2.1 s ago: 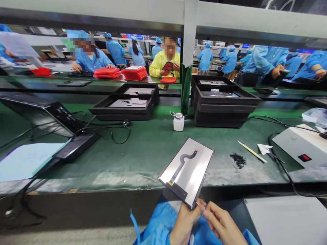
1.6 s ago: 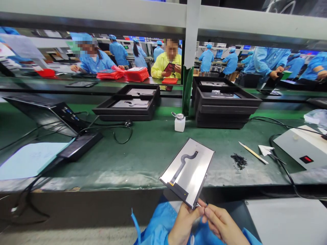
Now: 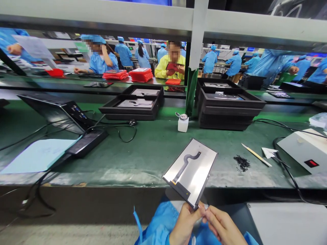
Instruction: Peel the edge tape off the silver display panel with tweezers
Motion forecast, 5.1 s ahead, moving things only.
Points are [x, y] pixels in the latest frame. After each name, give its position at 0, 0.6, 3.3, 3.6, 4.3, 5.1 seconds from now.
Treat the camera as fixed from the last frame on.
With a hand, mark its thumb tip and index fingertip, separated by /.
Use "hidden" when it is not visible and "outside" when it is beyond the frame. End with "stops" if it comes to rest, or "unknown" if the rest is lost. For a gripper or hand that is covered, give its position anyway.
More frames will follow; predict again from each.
silver display panel with flex cable: [191, 172] [191, 172] [192, 173] [191, 171] [197, 168] [198, 168]
metal tweezers: [206, 210] [208, 214] hidden [200, 212] [218, 215] [217, 217]
left hand: [204, 208]/[203, 212] [205, 208]/[202, 214] [181, 187]/[191, 197] [183, 188]/[189, 198] [198, 190]/[203, 203] [216, 208]/[217, 212]

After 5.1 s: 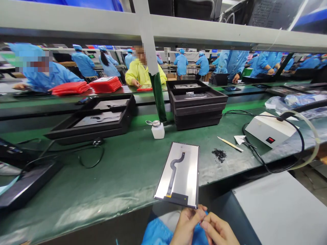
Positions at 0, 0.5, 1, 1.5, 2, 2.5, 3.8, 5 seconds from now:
silver display panel with flex cable: [179, 174] [179, 174] [182, 173] [187, 172] [188, 172] [191, 172] [195, 169] [195, 168]
metal tweezers: [204, 218] [206, 218] [206, 214] [212, 210] [212, 209] [214, 205] [225, 199] [222, 199]
left hand: [201, 210]/[204, 213] [202, 212]/[205, 218] [184, 195]/[184, 207] [194, 195]/[204, 203] [194, 229]/[200, 220] [175, 200]/[190, 190] [184, 196]/[196, 185] [184, 196]/[197, 185]
right hand: [203, 220]/[206, 233] [204, 223]/[203, 237] [209, 216]/[206, 229] [215, 211]/[210, 222] [213, 211]/[212, 223] [217, 207]/[210, 215] [228, 199]/[219, 207] [225, 200]/[219, 203]

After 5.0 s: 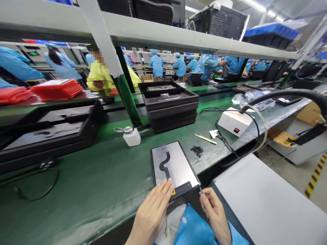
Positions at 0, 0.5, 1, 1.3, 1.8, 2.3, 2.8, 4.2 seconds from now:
left hand: [163, 200]/[175, 186] [163, 200]/[174, 187] [163, 199]/[175, 186] [164, 199]/[177, 186] [165, 199]/[176, 185] [165, 200]/[173, 184] [164, 199]/[173, 184] [166, 194]/[171, 177]

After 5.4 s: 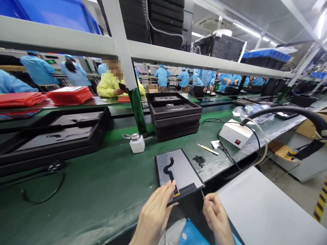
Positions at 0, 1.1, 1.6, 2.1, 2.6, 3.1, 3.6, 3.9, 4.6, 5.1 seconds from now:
metal tweezers: [203, 195] [197, 214] [197, 215] [196, 217] [195, 216] [195, 217] [195, 216] [195, 217] [210, 196] [172, 167]
left hand: [172, 200]/[176, 183] [196, 203]/[200, 208] [196, 204]/[197, 204] [197, 204]/[198, 205] [196, 204]/[197, 207] [196, 203]/[196, 206] [195, 204]/[195, 205] [196, 206]/[197, 209] [207, 199]/[210, 210] [177, 168]/[178, 173]
right hand: [207, 197]/[204, 203] [199, 207]/[193, 213] [199, 209]/[192, 212] [198, 208]/[192, 217] [197, 211]/[193, 221] [197, 209]/[193, 221] [198, 210]/[194, 223] [198, 212]/[194, 222] [215, 185]/[206, 190] [203, 147]/[204, 146]

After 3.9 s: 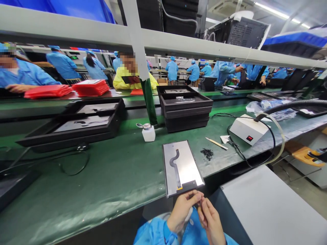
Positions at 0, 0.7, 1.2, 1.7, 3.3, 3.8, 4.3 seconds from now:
metal tweezers: [201, 204] [217, 187] [181, 156] [183, 148] hidden hidden [168, 137]
pale bamboo tweezers: [217, 144] [217, 144] [213, 142] [211, 140] hidden hidden [214, 141]
left hand: [203, 194]/[203, 198] [214, 189]/[216, 200] [185, 157]/[186, 162] [188, 145]/[187, 149] unknown
right hand: [203, 200]/[199, 208] [223, 176]/[213, 181] [212, 141]/[212, 140] [208, 140]/[205, 142] unknown

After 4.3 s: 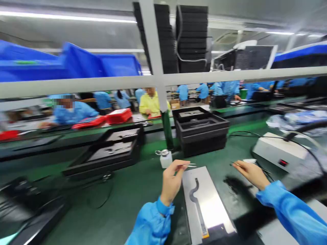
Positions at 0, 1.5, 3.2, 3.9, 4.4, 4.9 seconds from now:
silver display panel with flex cable: [206, 204] [206, 204] [205, 203] [208, 195] [206, 193] [206, 192]
metal tweezers: [188, 165] [187, 162] [254, 234] [250, 208] [248, 205] [247, 214]
pale bamboo tweezers: [238, 165] hidden [263, 183] stops
left hand: [186, 163]/[188, 163] [184, 162]/[183, 160] [194, 236]/[212, 220] [198, 224]/[209, 207] [194, 212]/[206, 201] [193, 208]/[206, 200]
right hand: [233, 162]/[239, 169] [248, 177]/[250, 176] [252, 235]/[245, 234] [241, 205]/[235, 195] [237, 202]/[234, 192] [234, 207]/[229, 199]

